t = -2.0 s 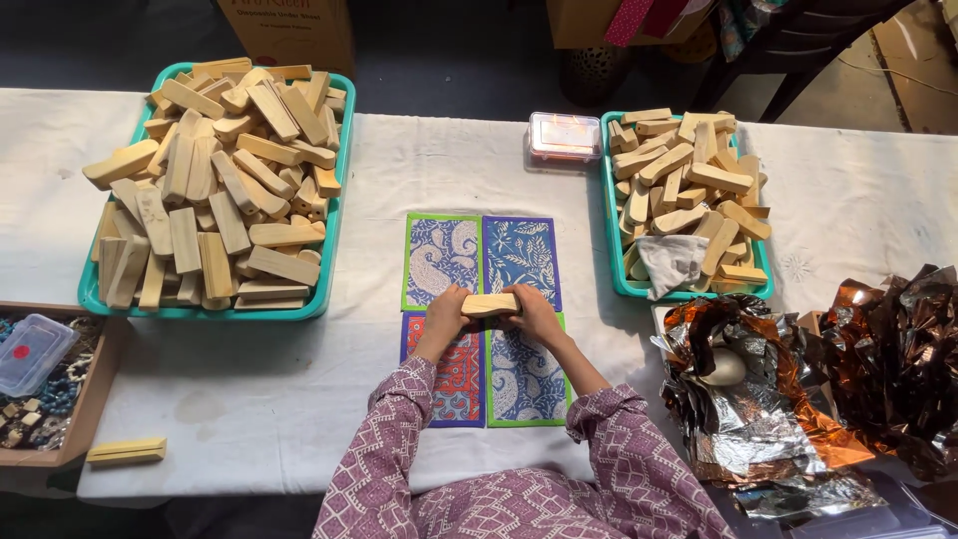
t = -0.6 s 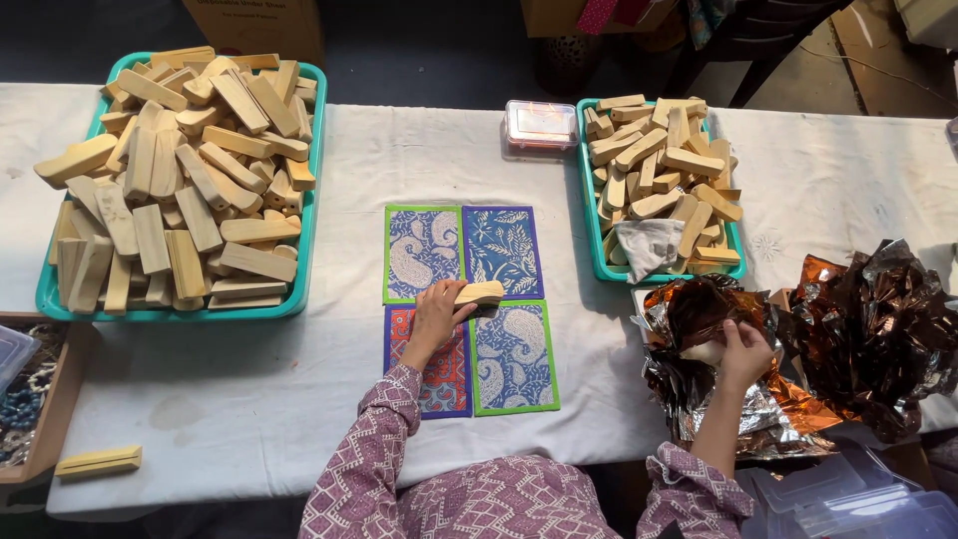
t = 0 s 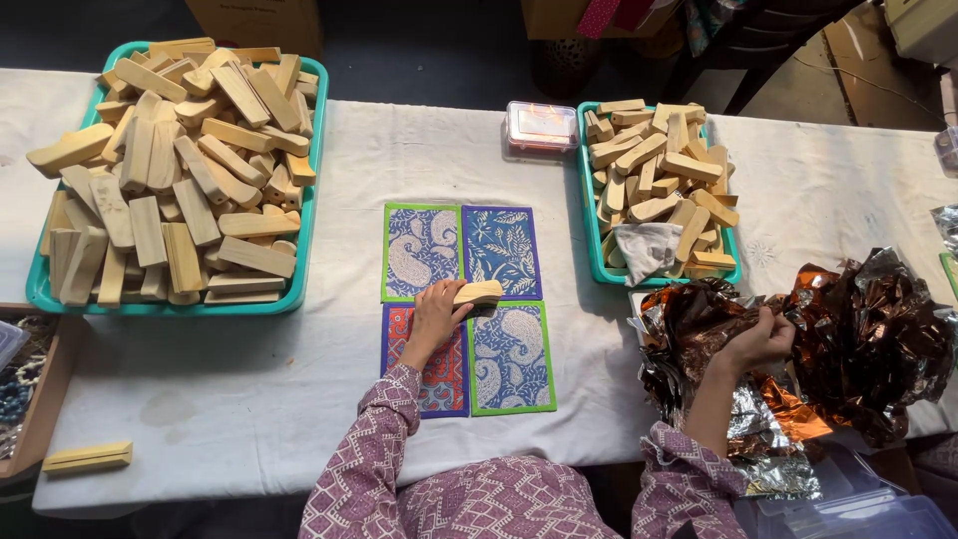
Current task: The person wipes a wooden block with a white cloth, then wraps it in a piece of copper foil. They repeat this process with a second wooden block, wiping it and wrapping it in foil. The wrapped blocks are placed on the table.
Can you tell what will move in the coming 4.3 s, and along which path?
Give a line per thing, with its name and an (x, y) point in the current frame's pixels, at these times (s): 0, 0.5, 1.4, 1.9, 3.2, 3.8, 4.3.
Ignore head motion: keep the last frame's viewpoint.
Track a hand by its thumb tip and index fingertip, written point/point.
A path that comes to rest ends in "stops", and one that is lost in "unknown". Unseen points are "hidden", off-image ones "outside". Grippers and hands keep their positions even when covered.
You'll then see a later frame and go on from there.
copper and silver foil sheet: (718, 322) (739, 291) (471, 304) (490, 275) (465, 272) (461, 271) (464, 254)
left hand: (471, 305)/(463, 279) (473, 306)/(461, 274) (439, 255)/(444, 257) (467, 284)/(443, 246) (441, 290)/(401, 261) (463, 303)/(475, 282) (458, 301)/(476, 276)
right hand: (768, 307)/(766, 316) (815, 278)/(806, 288) (501, 346)/(509, 345) (506, 310)/(505, 310) (518, 287)/(522, 267) (515, 287)/(516, 275) (488, 310)/(487, 281)

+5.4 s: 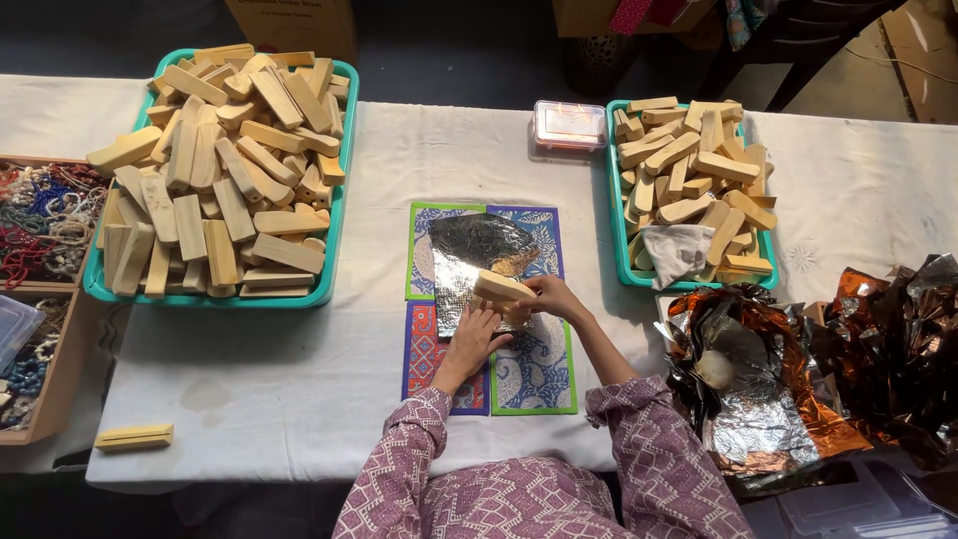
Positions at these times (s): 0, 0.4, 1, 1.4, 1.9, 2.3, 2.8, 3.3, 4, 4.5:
pale wooden block: (506, 287) (505, 295) (500, 307) (495, 308) stops
left hand: (511, 337)/(499, 313) (475, 331)/(459, 292) (483, 310)/(491, 289) (483, 323)/(485, 295) (467, 320)/(474, 289) (478, 321)/(478, 292) (473, 318)/(473, 280) (485, 342)/(488, 335) (498, 345)/(496, 330) (492, 332)/(488, 330)
right hand: (514, 306)/(514, 292) (517, 312)/(516, 301) (510, 320)/(508, 308) (510, 328)/(502, 295) (508, 325)/(508, 297) (505, 327)/(507, 295) (508, 325)/(507, 294) (508, 323)/(506, 293) (507, 323)/(504, 291) (498, 324)/(502, 289)

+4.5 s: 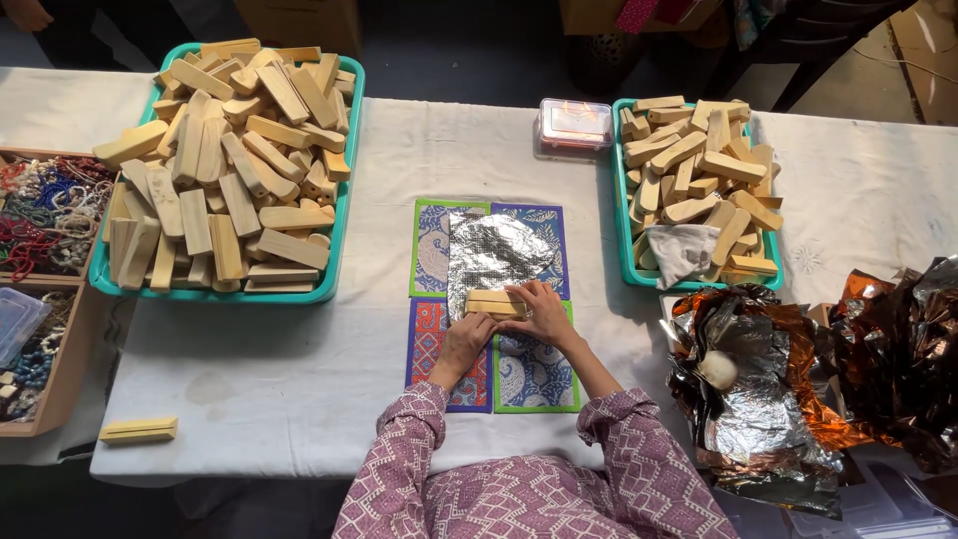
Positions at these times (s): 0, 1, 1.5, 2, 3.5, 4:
left hand: (497, 329)/(492, 326) (481, 314)/(486, 291) (480, 302)/(479, 296) (479, 295)/(478, 293) (483, 313)/(496, 291) (489, 306)/(495, 281)
right hand: (502, 320)/(507, 286) (515, 314)/(507, 286) (513, 300)/(512, 295) (514, 294)/(512, 295) (507, 318)/(507, 287) (508, 310)/(503, 277)

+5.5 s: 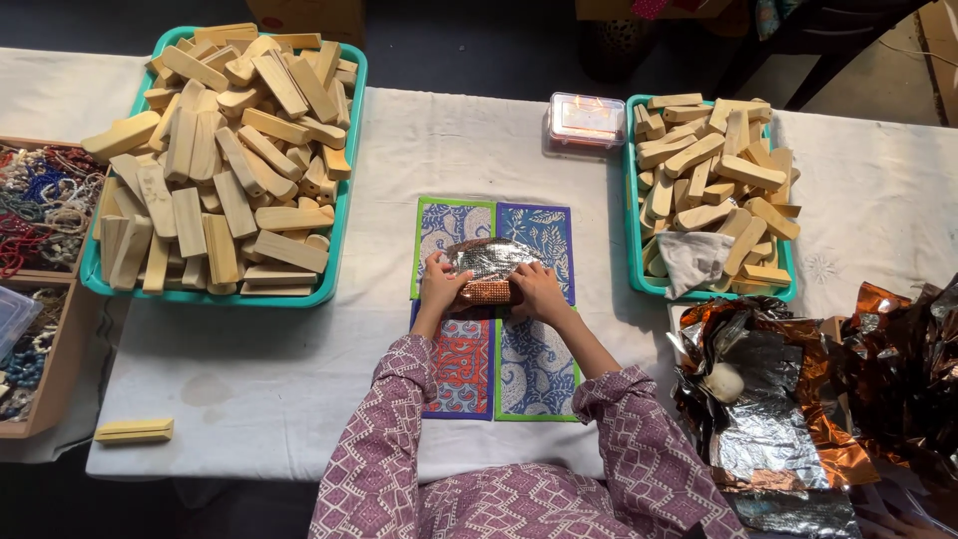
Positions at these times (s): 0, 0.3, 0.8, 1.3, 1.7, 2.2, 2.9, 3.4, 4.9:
copper and silver foil sheet: (488, 274) (489, 274) (495, 274) (502, 274) (497, 281) (504, 285) (499, 287) (490, 290) (512, 285)
left hand: (472, 272)/(439, 252) (466, 268)/(450, 266) (486, 282)/(468, 262) (486, 280)/(474, 266) (480, 279)/(480, 271) (481, 286)/(494, 270) (479, 289)/(490, 278) (470, 283)/(472, 276) (483, 279)/(494, 270)
right hand: (515, 311)/(510, 280) (514, 311)/(510, 278) (516, 313)/(511, 280) (515, 283)/(549, 221) (523, 285)/(516, 268) (520, 284)/(518, 277) (520, 297)/(512, 279) (514, 292)/(511, 281) (537, 273)/(535, 265)

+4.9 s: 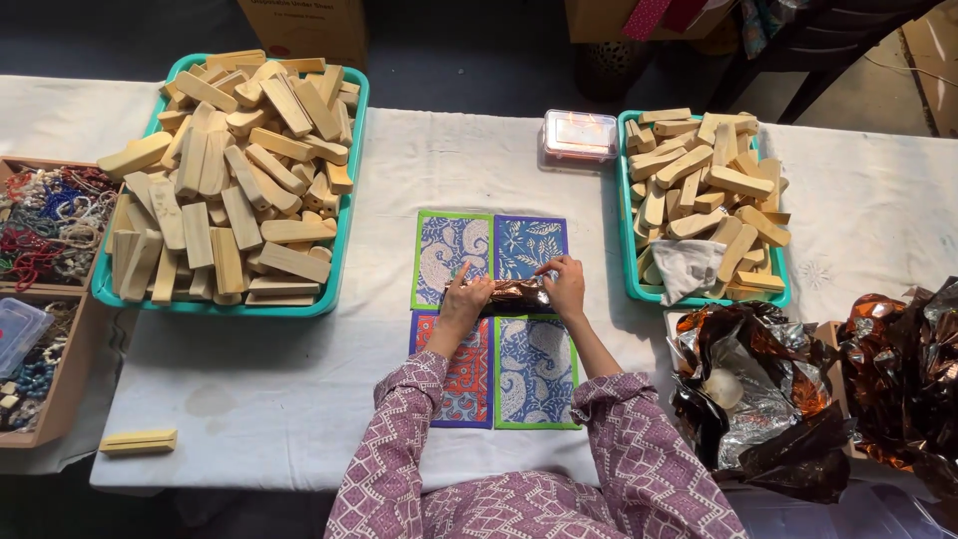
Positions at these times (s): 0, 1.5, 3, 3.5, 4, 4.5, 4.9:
copper and silver foil sheet: (510, 295) (478, 297) (507, 292) (500, 292) (496, 294) (496, 298) (490, 300)
left hand: (482, 289)/(493, 281) (441, 279)/(436, 272) (474, 292)/(486, 283) (475, 293)/(486, 284) (475, 293)/(486, 284) (490, 290)/(490, 283) (488, 293)/(489, 287)
right hand: (535, 283)/(533, 275) (506, 293)/(510, 293) (532, 286)/(545, 270) (511, 294)/(519, 271) (506, 299)/(503, 279) (515, 279)/(514, 279) (511, 313)/(504, 284)

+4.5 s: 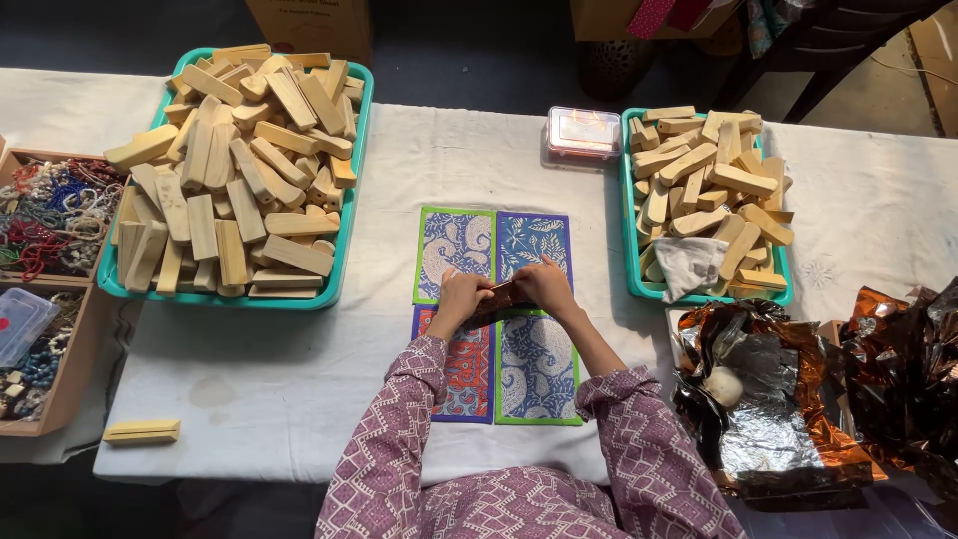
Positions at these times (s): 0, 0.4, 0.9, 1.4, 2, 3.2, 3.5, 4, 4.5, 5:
copper and silver foil sheet: (498, 296) (492, 298) (501, 295) (504, 255) (503, 215) (460, 192) (384, 194) (375, 195) stops
left hand: (492, 288)/(493, 282) (490, 292)/(491, 285) (492, 312)/(486, 291) (490, 270)/(490, 249) (486, 233)/(491, 209) (453, 221)/(436, 200) (393, 223)/(367, 211) (385, 223)/(355, 212) (418, 250)/(414, 237) (295, 215)/(290, 191)
right hand: (518, 278)/(516, 278) (513, 312)/(507, 282) (512, 309)/(509, 280) (516, 272)/(514, 243) (511, 234)/(512, 205) (496, 235)/(514, 202) (481, 274)/(494, 248) (481, 272)/(493, 247) (480, 274)/(494, 250) (481, 300)/(492, 265)

